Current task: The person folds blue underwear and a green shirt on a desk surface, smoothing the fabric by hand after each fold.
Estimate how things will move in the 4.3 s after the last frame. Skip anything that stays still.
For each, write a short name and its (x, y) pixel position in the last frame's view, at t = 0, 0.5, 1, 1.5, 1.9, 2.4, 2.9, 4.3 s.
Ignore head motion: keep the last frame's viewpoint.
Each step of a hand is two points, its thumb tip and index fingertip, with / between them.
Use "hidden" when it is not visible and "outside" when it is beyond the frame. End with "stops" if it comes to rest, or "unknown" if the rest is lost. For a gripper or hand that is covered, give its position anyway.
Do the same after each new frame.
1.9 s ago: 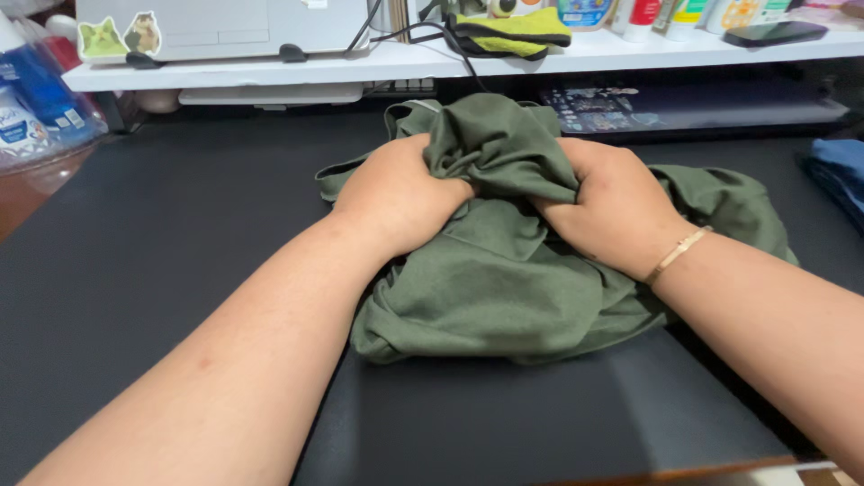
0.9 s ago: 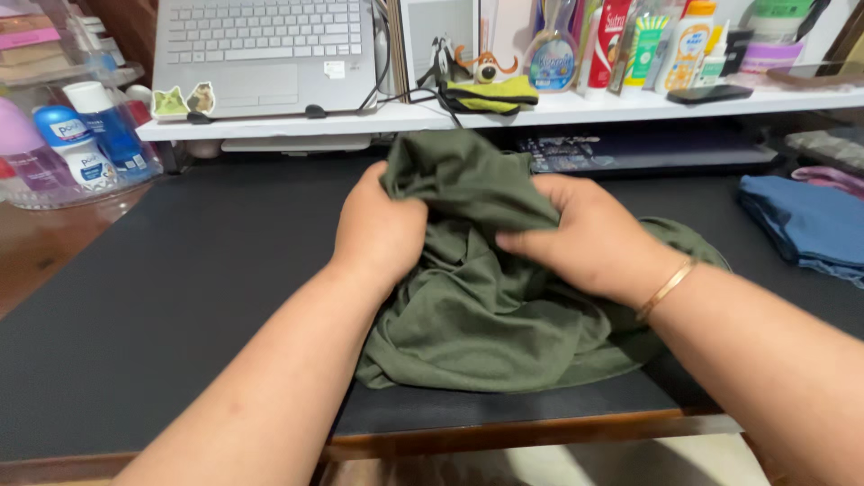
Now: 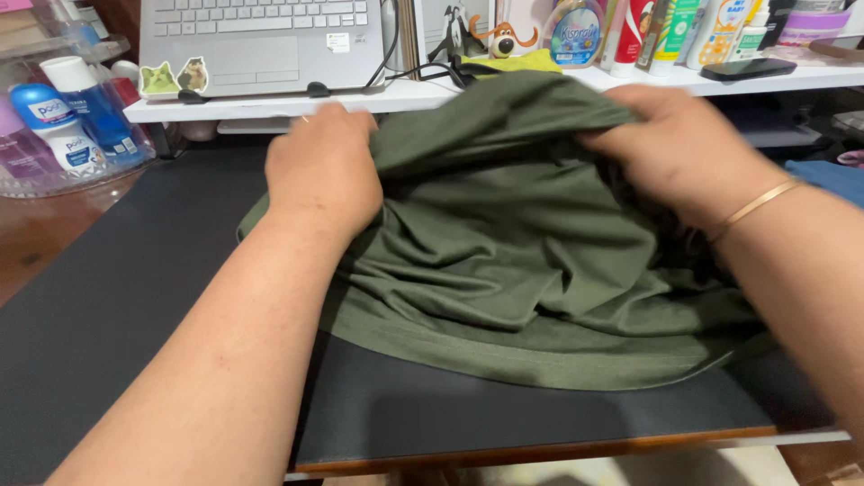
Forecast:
olive green shirt: (520, 243) (516, 232) (519, 238) (513, 236) (545, 254) (561, 240) (546, 251) (543, 272)
left hand: (355, 162)/(371, 136) (418, 125)/(452, 116) (392, 97)/(436, 108) (398, 98)/(411, 96) (499, 205)/(490, 169) (495, 170)/(523, 153) (461, 150)/(503, 130) (388, 100)/(496, 92)
right hand: (587, 136)/(573, 124) (567, 171)/(537, 165) (565, 195)/(556, 166) (543, 173)/(521, 156) (573, 111)/(556, 102) (578, 100)/(559, 77) (568, 145)/(554, 135) (589, 176)/(545, 172)

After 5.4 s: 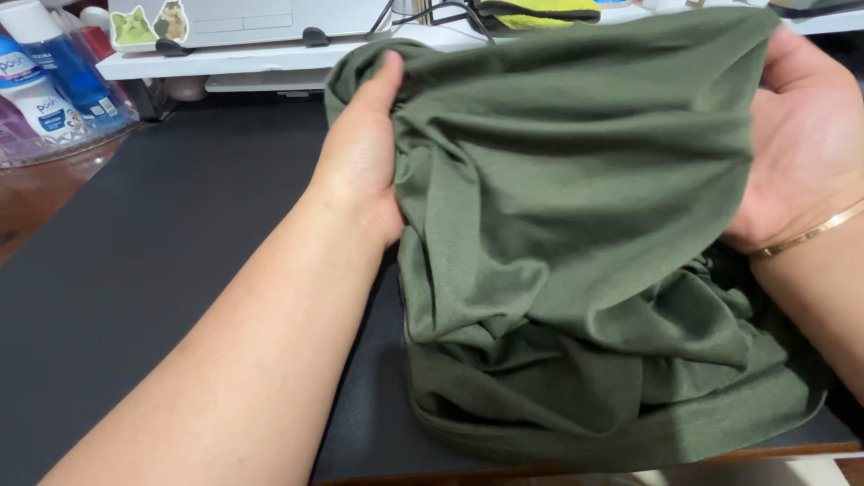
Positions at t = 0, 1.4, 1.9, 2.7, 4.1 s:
olive green shirt: (581, 243) (578, 268) (578, 275) (569, 263) (573, 269)
left hand: (397, 50)/(471, 62) (522, 133)/(548, 161) (523, 102)/(558, 130) (449, 90)/(481, 97) (506, 158)/(520, 173)
right hand: (738, 13)/(632, 1) (634, 105)/(575, 126) (601, 141)/(570, 149) (564, 151)/(544, 170) (668, 81)/(653, 86)

